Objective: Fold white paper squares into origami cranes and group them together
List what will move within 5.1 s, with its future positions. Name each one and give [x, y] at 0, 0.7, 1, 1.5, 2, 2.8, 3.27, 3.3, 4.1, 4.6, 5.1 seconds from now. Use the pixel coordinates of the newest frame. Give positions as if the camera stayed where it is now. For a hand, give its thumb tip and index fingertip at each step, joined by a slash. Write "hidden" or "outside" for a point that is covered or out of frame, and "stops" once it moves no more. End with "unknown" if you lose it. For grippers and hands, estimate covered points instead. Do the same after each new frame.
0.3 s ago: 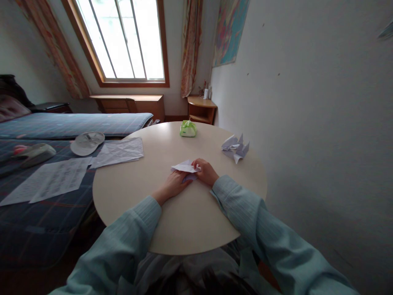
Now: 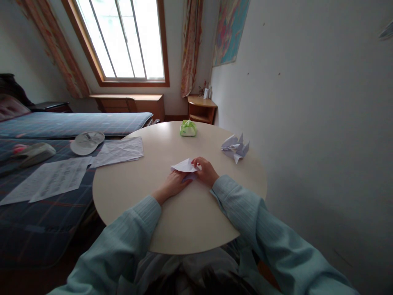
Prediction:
left hand: [190, 181]/[193, 170] [190, 178]/[186, 159] [184, 175]/[181, 158] [183, 176]/[183, 158] [182, 178]/[187, 165] [183, 181]/[188, 168] [185, 182]/[189, 167] [185, 183]/[190, 167] [185, 188]/[189, 168] [184, 183]/[189, 169] [185, 184]/[190, 169]
right hand: [195, 169]/[195, 168] [194, 163]/[195, 161] [195, 166]/[193, 165] [192, 170]/[189, 170] [194, 172]/[189, 173] [191, 172]/[189, 171] [189, 172]/[187, 170] [188, 173]/[186, 170] [188, 173]/[186, 171] [188, 173]/[185, 169] [188, 173]/[183, 168]

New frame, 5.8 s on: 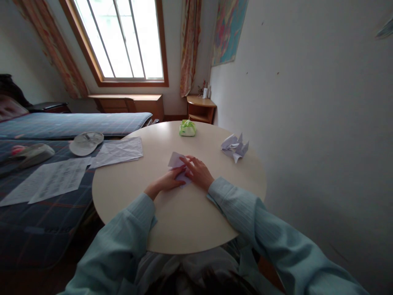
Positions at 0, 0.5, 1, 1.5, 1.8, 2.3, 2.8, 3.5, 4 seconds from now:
left hand: [185, 183]/[188, 166] [184, 183]/[187, 168] [187, 179]/[186, 173] [183, 172]/[185, 172] [184, 173]/[185, 172] [184, 173]/[184, 173] [185, 173]/[185, 172] [188, 170]/[188, 174] [190, 172]/[190, 172]
right hand: [187, 172]/[180, 159] [186, 173]/[188, 159] [185, 174]/[188, 160] [185, 173]/[188, 161] [185, 173]/[188, 161] [186, 174]/[187, 163] [184, 177]/[187, 162] [183, 181]/[185, 162] [184, 181]/[186, 161]

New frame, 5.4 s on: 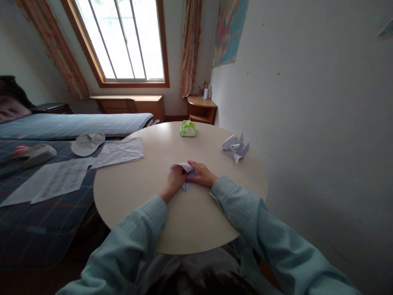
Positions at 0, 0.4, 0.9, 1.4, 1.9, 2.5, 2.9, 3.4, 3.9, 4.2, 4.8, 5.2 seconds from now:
left hand: [186, 172]/[188, 171] [186, 168]/[190, 167] [185, 171]/[186, 170] [186, 170]/[187, 170] [186, 170]/[187, 170] [186, 169]/[187, 169] [186, 170]/[188, 169] [187, 170]/[187, 170] [188, 172]/[189, 173] [191, 169]/[190, 167] [188, 174]/[193, 162] [194, 171]/[194, 169]
right hand: [186, 181]/[186, 162] [187, 180]/[186, 162] [187, 180]/[186, 163] [186, 183]/[185, 163] [186, 184]/[185, 163] [186, 184]/[185, 163] [186, 183]/[185, 164] [190, 171]/[187, 164] [193, 169]/[192, 165] [192, 168]/[192, 165] [191, 169]/[190, 166] [193, 169]/[190, 168]

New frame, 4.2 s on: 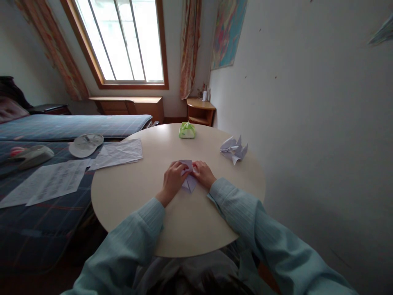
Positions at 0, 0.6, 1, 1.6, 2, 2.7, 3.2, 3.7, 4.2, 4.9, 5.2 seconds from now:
left hand: [189, 171]/[188, 169] [186, 176]/[192, 164] [192, 173]/[192, 171] [191, 171]/[193, 168] [190, 169]/[191, 167] [187, 164]/[189, 162] [186, 163]/[188, 164] [190, 168]/[191, 169] [190, 168]/[192, 169] [194, 181]/[196, 178] [194, 181]/[197, 180]

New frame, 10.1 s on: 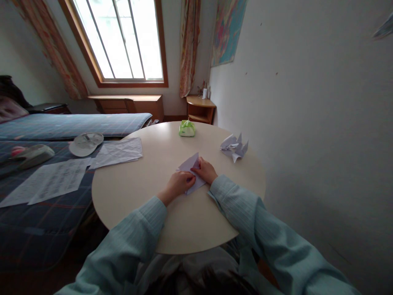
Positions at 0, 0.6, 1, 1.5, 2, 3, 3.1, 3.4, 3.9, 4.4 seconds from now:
left hand: [195, 179]/[194, 184] [195, 179]/[194, 184] [195, 179]/[194, 184] [195, 178]/[194, 184] [192, 178]/[195, 177] [194, 178]/[194, 182] [194, 178]/[195, 182] [190, 172]/[193, 173] [180, 169]/[174, 158] [183, 174]/[180, 160]

